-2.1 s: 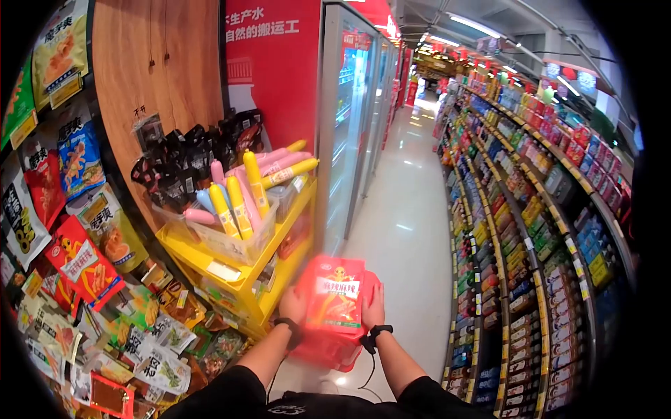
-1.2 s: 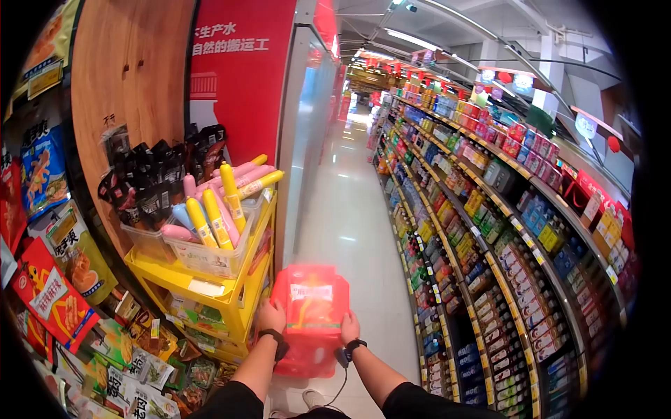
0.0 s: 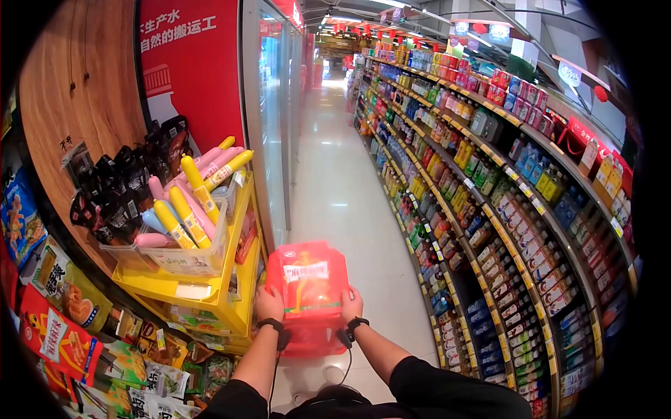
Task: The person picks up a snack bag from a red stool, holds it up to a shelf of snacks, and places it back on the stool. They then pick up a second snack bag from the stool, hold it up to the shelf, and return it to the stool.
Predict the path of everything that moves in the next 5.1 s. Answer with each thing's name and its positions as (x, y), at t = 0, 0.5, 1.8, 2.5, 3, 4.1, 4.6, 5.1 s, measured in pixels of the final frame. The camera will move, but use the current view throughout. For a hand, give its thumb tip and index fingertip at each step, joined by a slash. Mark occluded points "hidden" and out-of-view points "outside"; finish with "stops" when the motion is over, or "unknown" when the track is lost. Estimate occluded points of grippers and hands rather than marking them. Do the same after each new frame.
red plastic stool: (309, 297) (309, 299) (297, 300) (292, 299) (290, 298) (293, 300) (302, 300) (311, 302)
left hand: (272, 284)/(266, 285) (272, 285)/(265, 285) (273, 283)/(267, 284) (273, 284)/(265, 283) (272, 283)/(265, 283) (272, 284)/(264, 284) (273, 285)/(267, 284) (259, 341)/(253, 333)
right hand: (344, 287)/(347, 283) (343, 287)/(347, 283) (343, 287)/(348, 281) (345, 288)/(351, 282) (345, 288)/(352, 281) (345, 288)/(352, 281) (342, 289)/(347, 281) (358, 292)/(363, 283)

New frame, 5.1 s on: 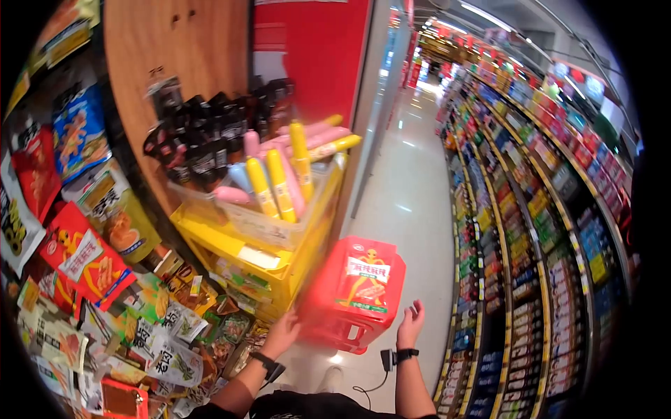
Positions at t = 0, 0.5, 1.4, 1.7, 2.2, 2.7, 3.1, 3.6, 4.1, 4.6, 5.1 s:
red snack bag with blue stripe: (85, 257) (85, 257) (89, 258) (92, 276) (158, 293) (304, 301) (373, 299) (373, 287) (370, 282) (371, 280) (381, 283)
left hand: (298, 321)/(294, 311) (216, 330)/(218, 326) (101, 316)/(90, 310) (116, 339)/(117, 332) (181, 362)/(180, 353) (281, 368)/(278, 361) (336, 341)/(336, 331) (334, 315)/(334, 306) (330, 308)/(327, 299) (335, 302)/(331, 296) (361, 315)/(357, 307)
right hand: (408, 305)/(415, 298) (290, 294)/(284, 274) (129, 275)/(128, 268) (145, 297)/(141, 292) (233, 327)/(225, 321) (351, 334)/(347, 330) (395, 334)/(391, 331) (387, 320)/(384, 316) (385, 317)/(383, 306) (390, 315)/(388, 304) (408, 308)/(407, 300)

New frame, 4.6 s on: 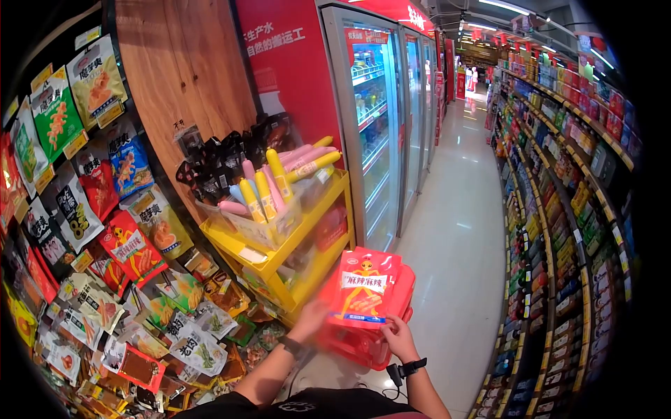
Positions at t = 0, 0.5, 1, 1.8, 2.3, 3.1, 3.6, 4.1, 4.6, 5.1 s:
red snack bag with blue stripe: (364, 287) (353, 284) (289, 293) (164, 277) (141, 255) (131, 248) stops
red snack bag with green stripe: (371, 278) (371, 278) (371, 278) (371, 278) (371, 278) (371, 278) (371, 278) (371, 278) (367, 285) (363, 292)
left hand: (329, 306)/(329, 301) (330, 313)/(332, 306) (267, 329)/(268, 318) (160, 321)/(160, 316) (135, 299)/(136, 293) (137, 303)/(131, 296) (189, 307)/(191, 304) (281, 327)/(286, 322) (338, 301)/(333, 292) (340, 310)/(341, 307)
right hand: (382, 324)/(384, 314) (389, 315)/(388, 307) (335, 311)/(334, 304) (195, 299)/(192, 290) (165, 277)/(162, 269) (182, 285)/(179, 271) (253, 302)/(249, 300) (365, 294)/(361, 288) (388, 305)/(388, 296) (390, 309)/(391, 303)

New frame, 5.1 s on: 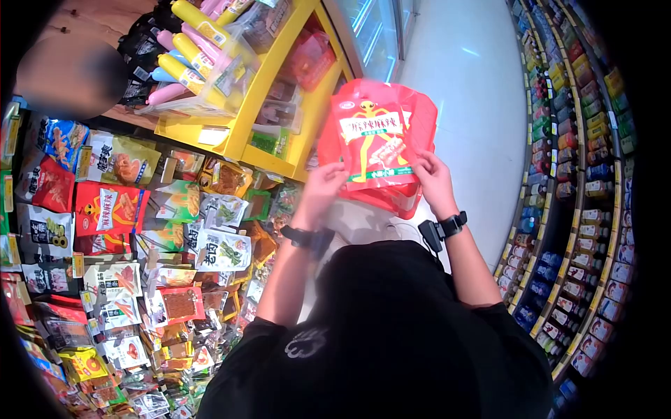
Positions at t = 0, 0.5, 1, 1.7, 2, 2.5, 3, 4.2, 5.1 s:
red snack bag with green stripe: (373, 136) (344, 139) (234, 177) (136, 227) (119, 212) (117, 209) (109, 210) stops
left hand: (347, 169)/(348, 163) (306, 206)/(308, 194) (229, 241)/(231, 234) (156, 274)/(155, 270) (138, 257)/(136, 251) (133, 251)/(131, 245) (136, 254)/(146, 245) (288, 184)/(289, 165) (339, 153)/(342, 149)
right hand: (413, 160)/(413, 149) (390, 184)/(386, 172) (285, 198)/(281, 189) (162, 229)/(157, 223) (136, 214)/(132, 209) (134, 210)/(130, 202) (208, 206)/(203, 201) (399, 151)/(395, 145) (417, 136)/(413, 130)

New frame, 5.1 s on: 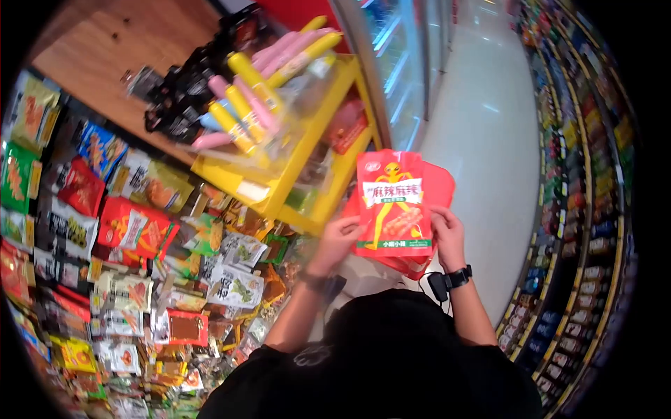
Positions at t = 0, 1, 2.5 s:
red snack bag with green stripe: (393, 203) (210, 253) (126, 238)
left hand: (364, 223)/(366, 219) (211, 293)/(210, 283) (142, 271)/(134, 270)
right hand: (434, 213)/(430, 206) (238, 252)/(234, 242) (156, 225)/(150, 213)

